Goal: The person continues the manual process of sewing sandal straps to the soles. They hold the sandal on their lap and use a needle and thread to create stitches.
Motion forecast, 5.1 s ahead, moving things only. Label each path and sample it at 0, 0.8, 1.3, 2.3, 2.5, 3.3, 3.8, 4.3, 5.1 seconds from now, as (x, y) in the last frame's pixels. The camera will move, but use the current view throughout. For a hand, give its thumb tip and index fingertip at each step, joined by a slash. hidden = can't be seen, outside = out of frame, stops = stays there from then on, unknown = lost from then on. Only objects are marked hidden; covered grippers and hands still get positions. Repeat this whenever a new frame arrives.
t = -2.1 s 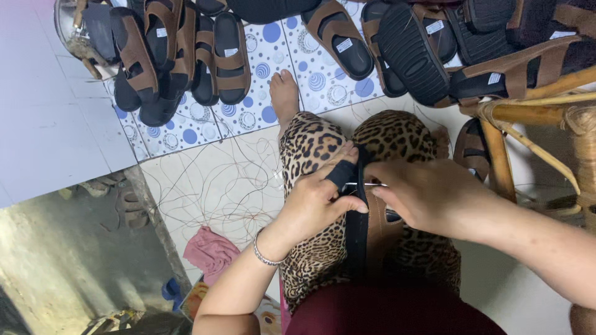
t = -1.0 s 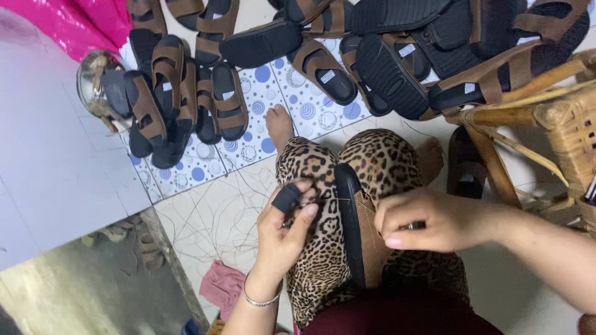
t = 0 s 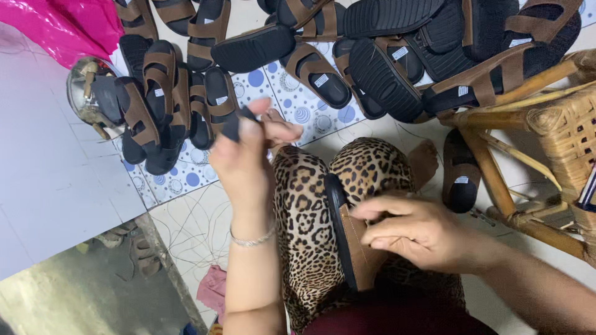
wooden-handled sewing awl: hidden hidden hidden (361, 205) hidden hidden hidden (377, 184) hidden
brown sewing thread: (346, 214) hidden hidden hidden hidden hidden (362, 213) (340, 197) hidden
left hand: (255, 126)/(271, 111) (339, 239)/(331, 205) (345, 235)/(331, 186) (306, 239)/(316, 235) (336, 228)/(341, 209) (319, 222)/(328, 211) (284, 177)/(297, 164) (236, 124)/(250, 123) (344, 234)/(331, 180)
right hand: (380, 246)/(370, 251) (397, 218)/(356, 203) (397, 212)/(352, 201) (366, 215)/(354, 190) (383, 213)/(353, 191) (394, 186)/(391, 182) (382, 225)/(371, 222) (356, 191)/(354, 199) (394, 221)/(355, 208)

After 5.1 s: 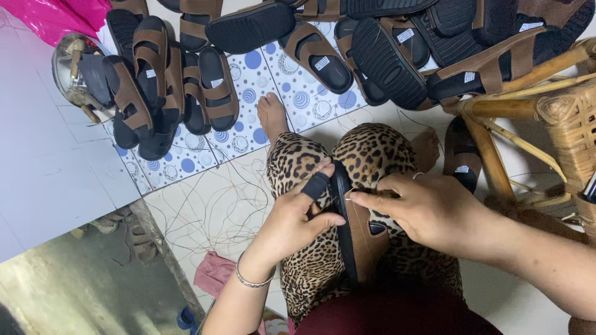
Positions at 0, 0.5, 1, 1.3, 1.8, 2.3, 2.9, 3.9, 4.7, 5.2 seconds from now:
wooden-handled sewing awl: hidden hidden hidden (342, 194) (358, 197) hidden hidden (427, 195) (450, 161) hidden
brown sewing thread: hidden hidden hidden hidden hidden (334, 200) hidden (350, 197) stops
left hand: (344, 226)/(331, 171) (350, 221)/(335, 172) (353, 217)/(337, 170) (355, 216)/(338, 169) (327, 209)/(328, 204) (320, 210)/(310, 189) (343, 220)/(326, 195) (310, 208)/(294, 179) (328, 224)/(330, 207) (329, 223)/(333, 208)
right hand: (395, 213)/(355, 200) (399, 212)/(360, 196) (394, 212)/(362, 194) (372, 198)/(352, 199) (373, 210)/(360, 199) (423, 202)/(383, 192) (403, 213)/(362, 197) (408, 219)/(394, 194) (405, 167)/(409, 137) (385, 168)/(374, 174)

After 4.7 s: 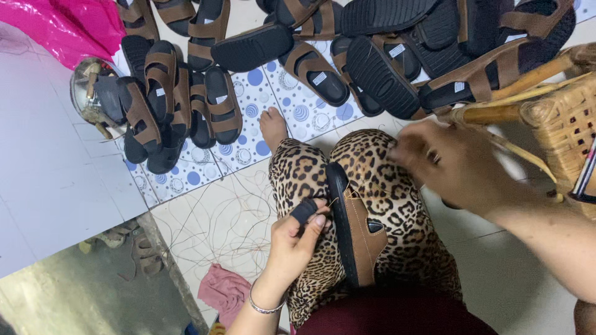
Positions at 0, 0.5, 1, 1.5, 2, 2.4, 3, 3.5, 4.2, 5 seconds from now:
brown-strapped black sandal: (355, 226) (355, 226) (355, 226) (355, 226) (355, 226) (355, 226) (366, 250) (355, 244) (354, 241) (356, 247)
red and blue thread snips: hidden hidden hidden hidden hidden outside (518, 187) (362, 206) (379, 191) (370, 202)
brown sewing thread: (339, 198) (341, 197) (353, 197) (288, 149) hidden hidden hidden (322, 207) hidden hidden
left hand: (324, 222)/(326, 207) (325, 222)/(329, 208) (308, 177)/(326, 167) (258, 92)/(275, 93) (211, 164)/(202, 164) (228, 174)/(221, 168) (356, 203)/(341, 196) (310, 192)/(310, 195) (334, 238)/(330, 249) (285, 202)/(292, 204)
right hand: (393, 165)/(396, 138) (376, 168)/(366, 174) (375, 209)/(367, 202) (357, 199)/(355, 216) outside outside (513, 184)/(522, 170) (354, 209)/(358, 188) (374, 193)/(367, 180) (365, 204)/(362, 184)

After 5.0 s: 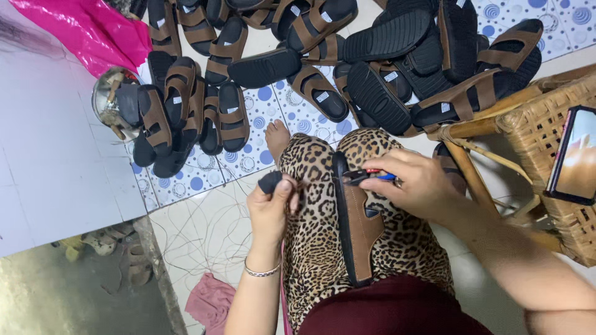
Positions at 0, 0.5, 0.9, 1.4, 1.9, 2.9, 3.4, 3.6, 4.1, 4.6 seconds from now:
brown-strapped black sandal: (356, 221) (354, 223) (366, 197) (210, 140) (190, 107) stops
brown-strapped black sandal: (449, 167) (449, 167) (449, 167) (449, 167) (449, 167) (440, 177) (437, 150) (390, 197) (332, 190) (336, 188)
wooden-handled sewing awl: hidden hidden hidden hidden hidden hidden (463, 209) (463, 218) (399, 217) hidden
red and blue thread snips: (369, 176) hidden hidden hidden outside hidden hidden outside hidden hidden
left hand: (293, 185)/(298, 188) (292, 182)/(298, 193) (383, 248)/(346, 241) (204, 180)/(201, 187) (275, 200)/(285, 201) (326, 201)/(331, 202) (321, 196)/(328, 196) (304, 218)/(335, 200) (354, 231)/(339, 206) (348, 251)/(326, 189)
right hand: (364, 181)/(362, 166) (350, 174)/(357, 175) (394, 140)/(389, 128) (525, 134)/(513, 134) outside (439, 167)/(435, 178) (458, 183)/(462, 191) (430, 219)/(439, 224) (395, 216)/(396, 177) (381, 239)/(355, 230)

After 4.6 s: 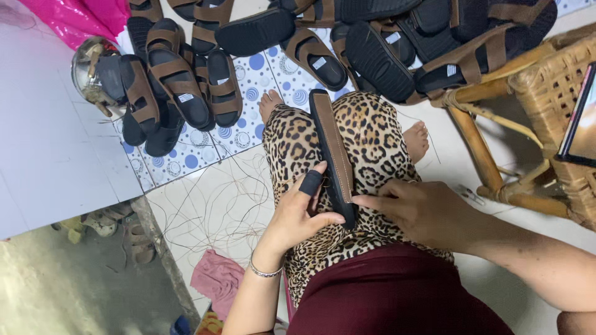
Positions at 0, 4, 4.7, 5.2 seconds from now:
brown-strapped black sandal: (333, 158) (346, 169) (338, 161) (342, 152)
wooden-handled sewing awl: hidden (395, 207) (366, 196) (368, 192)
left hand: (347, 224)/(324, 160) (333, 282)/(324, 220) (225, 296)/(237, 304) (339, 213)/(338, 176)
right hand: (383, 212)/(355, 203) (366, 249)/(357, 250) (365, 193)/(355, 171) (373, 203)/(365, 186)

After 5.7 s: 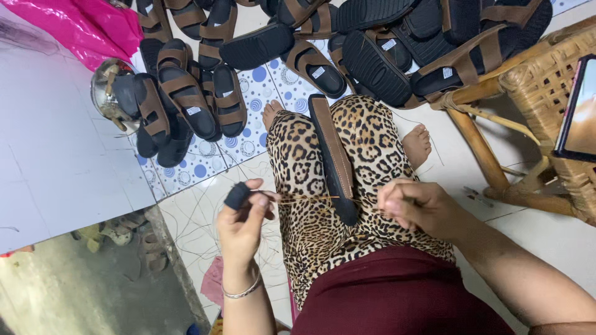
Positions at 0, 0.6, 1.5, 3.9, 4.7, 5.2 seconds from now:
wooden-handled sewing awl: (406, 201) (467, 203) (427, 191) hidden hidden hidden
brown sewing thread: (317, 197) (321, 198) (337, 198) hidden (329, 200) (329, 200)
left hand: (266, 204)/(260, 189) (242, 207)/(241, 198) (260, 204)/(261, 194) unknown
right hand: (394, 208)/(390, 217) (445, 193)/(450, 216) (403, 197)/(400, 199) (581, 162)/(564, 170) (376, 202)/(348, 195) (381, 202)/(351, 198)

